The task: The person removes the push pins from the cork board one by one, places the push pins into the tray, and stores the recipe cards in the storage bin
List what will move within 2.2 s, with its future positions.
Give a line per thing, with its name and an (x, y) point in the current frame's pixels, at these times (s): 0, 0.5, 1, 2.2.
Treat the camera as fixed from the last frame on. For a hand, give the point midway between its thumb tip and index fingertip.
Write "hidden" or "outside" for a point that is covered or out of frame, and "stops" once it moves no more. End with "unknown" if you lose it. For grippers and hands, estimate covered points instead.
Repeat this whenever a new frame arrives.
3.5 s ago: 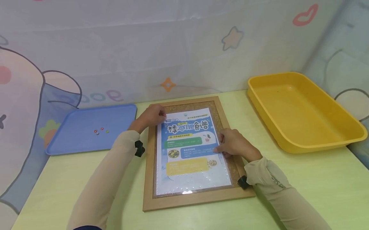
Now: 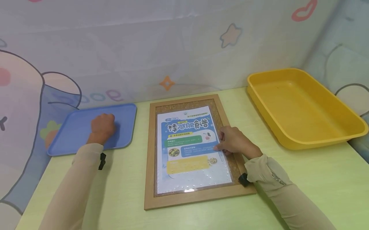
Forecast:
left hand: (115, 122) (123, 122) (141, 113) (179, 113)

